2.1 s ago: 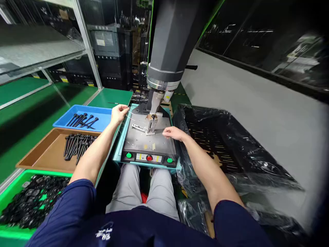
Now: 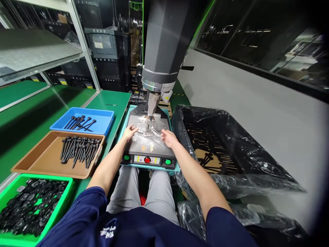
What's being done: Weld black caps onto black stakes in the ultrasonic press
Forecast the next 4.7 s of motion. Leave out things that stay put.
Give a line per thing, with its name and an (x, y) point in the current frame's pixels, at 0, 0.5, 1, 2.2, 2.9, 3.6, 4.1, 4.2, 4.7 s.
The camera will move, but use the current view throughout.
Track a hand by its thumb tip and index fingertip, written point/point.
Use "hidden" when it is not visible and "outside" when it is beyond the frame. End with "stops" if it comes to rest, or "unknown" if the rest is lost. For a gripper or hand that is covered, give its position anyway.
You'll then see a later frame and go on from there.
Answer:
clear plastic film: (148, 129) (147, 127) (147, 127) (145, 125) (145, 126) (148, 128) (153, 126) stops
left hand: (138, 129)/(134, 125) (135, 128)/(134, 126) (134, 130)/(134, 127) (132, 122)/(131, 121) (132, 123)/(131, 119) (127, 130)/(125, 128) (147, 125)/(149, 121) (150, 126)/(152, 120) (152, 126)/(155, 120)
right hand: (161, 128)/(162, 132) (162, 130)/(164, 132) (162, 131)/(163, 133) (162, 127)/(164, 121) (162, 129)/(164, 123) (171, 136)/(171, 136) (168, 126)/(168, 127) (167, 125)/(165, 126) (166, 119)/(159, 120)

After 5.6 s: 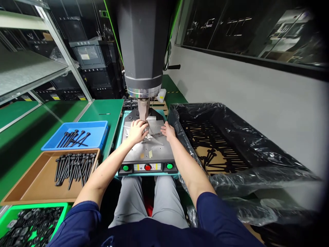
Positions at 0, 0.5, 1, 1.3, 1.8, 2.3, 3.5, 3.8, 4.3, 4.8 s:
clear plastic film: (152, 130) (143, 133) (143, 133) (143, 133) (143, 133) (143, 133) (145, 140) (142, 145) (143, 162) (145, 176)
left hand: (148, 132)/(149, 126) (128, 146)/(128, 141) (124, 169)/(119, 164) (125, 168)/(120, 165) (125, 169)/(119, 164) (126, 170)/(119, 164) (130, 144)/(127, 137) (126, 155)/(122, 143) (124, 181)/(120, 166) (125, 198)/(123, 184)
right hand: (166, 122)/(163, 125) (171, 155)/(171, 153) (170, 168)/(178, 162) (170, 167)/(178, 163) (170, 168)/(177, 162) (169, 169)/(177, 163) (160, 144)/(161, 142) (162, 153)/(164, 151) (163, 182)/(165, 179) (162, 201)/(164, 197)

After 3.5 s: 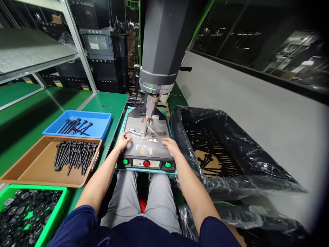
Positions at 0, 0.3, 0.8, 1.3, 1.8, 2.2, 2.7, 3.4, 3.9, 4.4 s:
clear plastic film: (147, 136) (144, 140) (143, 156) (143, 171) (142, 177) (142, 173) (139, 168) (142, 165) (139, 171) (142, 168)
left hand: (132, 138)/(129, 131) (128, 148)/(124, 136) (124, 172)/(121, 158) (123, 189)/(121, 175) (123, 197)/(122, 178) (123, 180)/(121, 167) (123, 181)/(119, 167) (126, 168)/(129, 162) (129, 177)/(130, 167) (127, 178)/(128, 166)
right hand: (162, 141)/(163, 140) (163, 150)/(165, 148) (161, 177)/(164, 175) (158, 195)/(160, 192) (158, 204)/(160, 199) (162, 206)/(163, 199) (166, 176)/(157, 177) (160, 167)/(157, 162) (163, 166)/(164, 160) (167, 158)/(167, 155)

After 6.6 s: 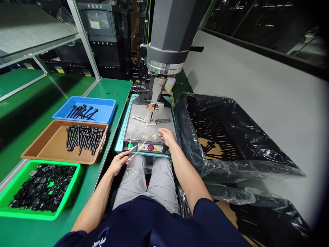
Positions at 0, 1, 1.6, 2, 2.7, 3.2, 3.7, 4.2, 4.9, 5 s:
clear plastic film: (142, 148) (145, 146) (146, 150) (147, 156) (148, 155) (149, 155) (152, 158) (154, 159) (152, 165) (152, 165)
left hand: (128, 157)/(130, 152) (132, 157)/(134, 154) (134, 172)/(134, 173) (141, 172)/(142, 177) (142, 175)/(140, 177) (142, 174)/(140, 171) (143, 138)/(145, 133) (142, 137)/(142, 132) (142, 153)/(143, 149) (141, 150)/(142, 147)
right hand: (158, 130)/(159, 129) (166, 133)/(165, 131) (166, 131)/(165, 130) (166, 130)/(165, 130) (165, 131)/(164, 129) (167, 131)/(166, 129) (168, 132)/(165, 131) (167, 119)/(166, 116) (156, 105)/(155, 104) (156, 108)/(155, 107)

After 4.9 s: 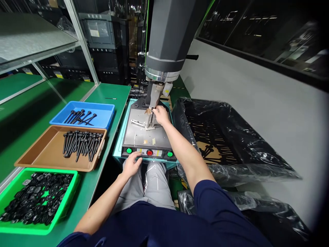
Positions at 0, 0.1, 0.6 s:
black stake with cap: (153, 110) (155, 113) (146, 146)
left hand: (141, 158)/(142, 155) (140, 156)/(141, 152) (145, 150)/(146, 147)
right hand: (155, 110)/(153, 109) (155, 114)/(154, 112) (145, 149)/(146, 141)

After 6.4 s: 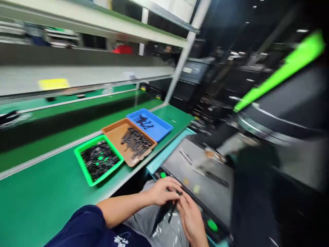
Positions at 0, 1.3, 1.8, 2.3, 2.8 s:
clear plastic film: (167, 230) (167, 230) (167, 230) (167, 230) (170, 218)
black stake with cap: (175, 202) (218, 156) (216, 156) (219, 155) (219, 155)
left hand: (183, 199)/(184, 194) (170, 194)/(170, 193) (170, 194)/(169, 193) (161, 185)/(159, 183) (162, 182)/(161, 179)
right hand: (181, 195)/(176, 190) (219, 155)/(218, 152) (218, 155)/(218, 153) (230, 213)/(229, 210) (212, 228)/(215, 229)

